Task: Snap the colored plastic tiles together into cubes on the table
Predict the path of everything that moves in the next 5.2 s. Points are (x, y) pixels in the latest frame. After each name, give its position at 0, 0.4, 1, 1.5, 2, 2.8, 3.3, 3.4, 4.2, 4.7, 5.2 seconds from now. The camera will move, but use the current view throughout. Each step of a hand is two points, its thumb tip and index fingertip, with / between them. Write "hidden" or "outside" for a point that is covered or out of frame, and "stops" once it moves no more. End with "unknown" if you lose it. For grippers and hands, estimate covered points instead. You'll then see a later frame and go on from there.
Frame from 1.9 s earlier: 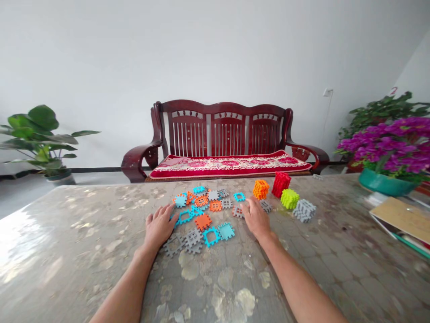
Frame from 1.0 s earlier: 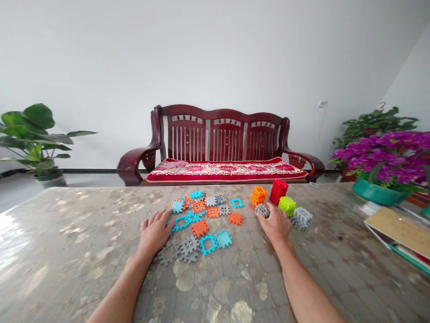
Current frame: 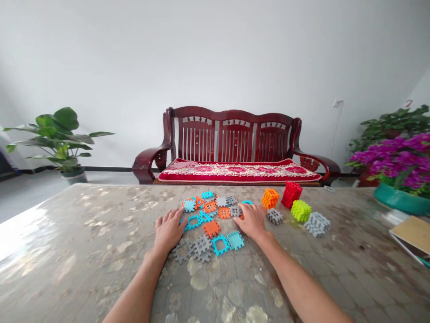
gray lattice tile: (202, 246) (202, 246) (202, 246) (202, 246) (202, 246) (202, 246) (208, 245) (213, 239) (207, 246) stops
gray solid tile: (204, 256) (204, 256) (204, 256) (204, 256) (204, 256) (204, 256) (211, 253) (215, 246) (210, 255) stops
blue arch frame tile: (220, 245) (220, 245) (220, 245) (220, 245) (220, 245) (220, 245) (227, 246) (229, 242) (227, 250) stops
light blue solid tile: (235, 240) (235, 240) (235, 240) (235, 240) (235, 240) (235, 240) (238, 230) (239, 230) (241, 240) stops
orange solid tile: (212, 229) (212, 229) (212, 229) (212, 229) (212, 229) (212, 229) (212, 229) (221, 223) (218, 231) stops
gray window tile: (235, 212) (235, 211) (244, 212) (245, 216) (249, 211) hidden hidden hidden hidden hidden hidden
blue frame tile: (247, 204) (247, 204) (247, 204) (247, 204) (247, 204) (247, 204) (247, 204) (247, 204) (247, 204) (248, 208) (248, 214)
light gray solid tile: (221, 202) (221, 202) (221, 202) (221, 202) (221, 202) (221, 202) (221, 202) (221, 202) (221, 202) (232, 204) (230, 209)
blue square frame tile: (193, 222) (193, 222) (193, 222) (193, 222) (193, 222) (196, 230) (197, 232) (196, 233) (190, 235) stops
blue rounded frame tile: hidden hidden hidden (192, 222) (192, 222) hidden hidden hidden (203, 226) stops
left hand: (185, 218)/(185, 210) (185, 219)/(185, 210) (193, 214)/(195, 204) (234, 227)/(236, 225) (187, 205)/(188, 197) unknown
right hand: (237, 217)/(237, 206) (235, 216)/(236, 204) (248, 214)/(242, 205) (249, 215)/(244, 208) (249, 215)/(252, 203) (236, 233)/(237, 212) (230, 235)/(231, 217) (232, 227)/(232, 216) (244, 214)/(245, 206) (247, 212)/(244, 213) (252, 215)/(246, 207)

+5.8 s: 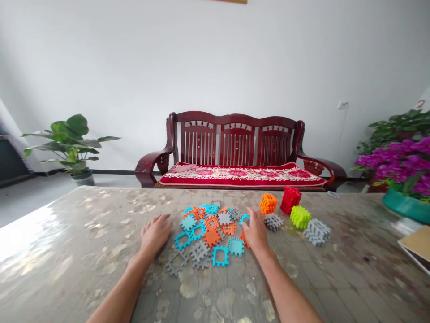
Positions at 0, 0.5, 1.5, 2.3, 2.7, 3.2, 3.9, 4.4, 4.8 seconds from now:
light gray solid tile: (224, 218) (224, 218) (224, 220) (224, 220) (226, 222) (225, 220) (245, 218) (244, 209) (290, 206)
left hand: (170, 219)/(169, 215) (176, 222)/(177, 214) stops
right hand: (246, 222)/(245, 210) (238, 220)/(236, 212) (229, 225)/(223, 211) (233, 219)/(223, 210) (229, 226)/(224, 212) (232, 221)/(224, 208) (246, 223)/(248, 210) (246, 215)/(249, 203) (289, 211)/(292, 203)

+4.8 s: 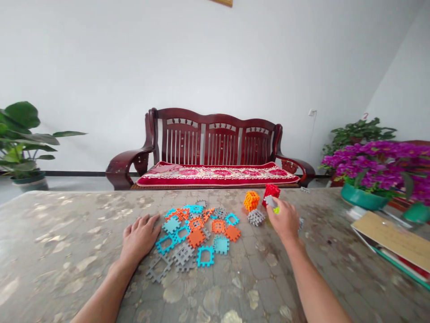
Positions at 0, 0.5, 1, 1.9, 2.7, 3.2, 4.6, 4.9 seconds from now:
light gray solid tile: (271, 202) (294, 214) (294, 218) stops
gray perforated tile: (220, 214) (220, 214) (220, 214) (220, 213) (225, 221) (232, 211) (256, 214) (256, 213)
right hand: (270, 206)/(272, 199) (294, 216)/(299, 208) (292, 218)/(300, 209) (221, 216)/(222, 214) (225, 226)/(224, 212) (232, 216)/(234, 204) (254, 221)/(264, 205) (256, 220)/(265, 208)

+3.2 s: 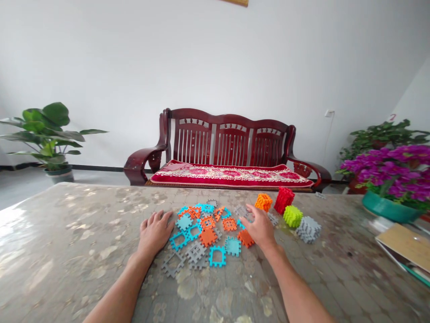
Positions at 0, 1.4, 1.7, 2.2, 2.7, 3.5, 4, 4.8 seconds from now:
gray perforated tile: (243, 213) (268, 217) stops
gray arch frame tile: (212, 204) (212, 204) (212, 204) (212, 204) (212, 204) (231, 209) (236, 207) (235, 214)
left hand: (171, 221)/(171, 213) (171, 221)/(171, 213) (171, 221)/(171, 213) (171, 221)/(172, 213) (174, 222)/(179, 215) stops
right hand: (243, 217)/(246, 206) (266, 224)/(276, 209) (268, 223)/(277, 212) (266, 220)/(273, 209) (227, 217)/(224, 210) (239, 209)/(231, 204) (239, 212)/(234, 201) (236, 220)/(237, 208)

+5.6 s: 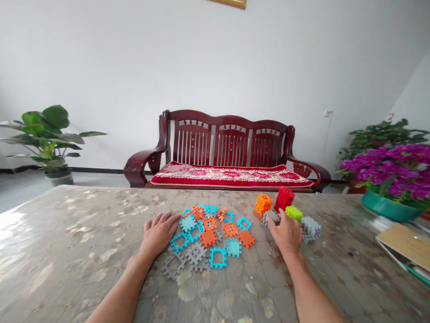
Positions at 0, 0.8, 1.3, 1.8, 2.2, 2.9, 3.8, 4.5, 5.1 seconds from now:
blue arch frame tile: (218, 257) (218, 257) (218, 257) (218, 257) (218, 257) (218, 257) (224, 251) stops
orange solid tile: (208, 238) (208, 238) (210, 236) (209, 232) (228, 220) (234, 215) stops
gray patterned tile: (218, 235) (218, 235) (218, 235) (218, 235) (218, 235) (215, 237) (221, 229) (250, 213) (270, 218)
right hand: (271, 218)/(280, 211) (217, 243)/(209, 235) (219, 241)/(209, 226) (212, 235)/(205, 231) (235, 214)/(229, 216) (215, 242)/(219, 233) (224, 235)/(222, 225) (247, 218)/(250, 206) (273, 215)/(277, 208)

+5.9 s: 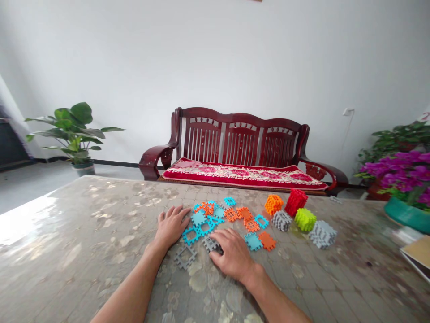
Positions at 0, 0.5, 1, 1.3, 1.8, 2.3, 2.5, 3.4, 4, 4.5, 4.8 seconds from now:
gray lattice tile: (211, 244) (235, 222) (282, 214) (283, 215) (282, 217) (283, 217) (283, 217) (283, 217) hidden hidden hidden
gray solid tile: (218, 240) (218, 240) (218, 240) (218, 240) (218, 240) (218, 240) (218, 240) (254, 212) (284, 214) stops
left hand: (187, 218)/(190, 210) (187, 217)/(190, 210) (186, 217)/(189, 210) (186, 217)/(189, 210) (186, 217)/(189, 210) (186, 217)/(189, 210) (186, 217)/(190, 210) (186, 217)/(189, 210) (186, 217)/(189, 210) (182, 215)/(186, 209) (169, 210)/(174, 203)
right hand: (213, 252)/(207, 239) (240, 230)/(236, 213) (281, 216)/(287, 205) (284, 219)/(289, 207) (279, 217)/(290, 208) (270, 216)/(275, 207) (241, 232)/(238, 221) (253, 217)/(256, 206) (283, 215)/(292, 209) (250, 221)/(247, 212) (202, 265)/(193, 248)

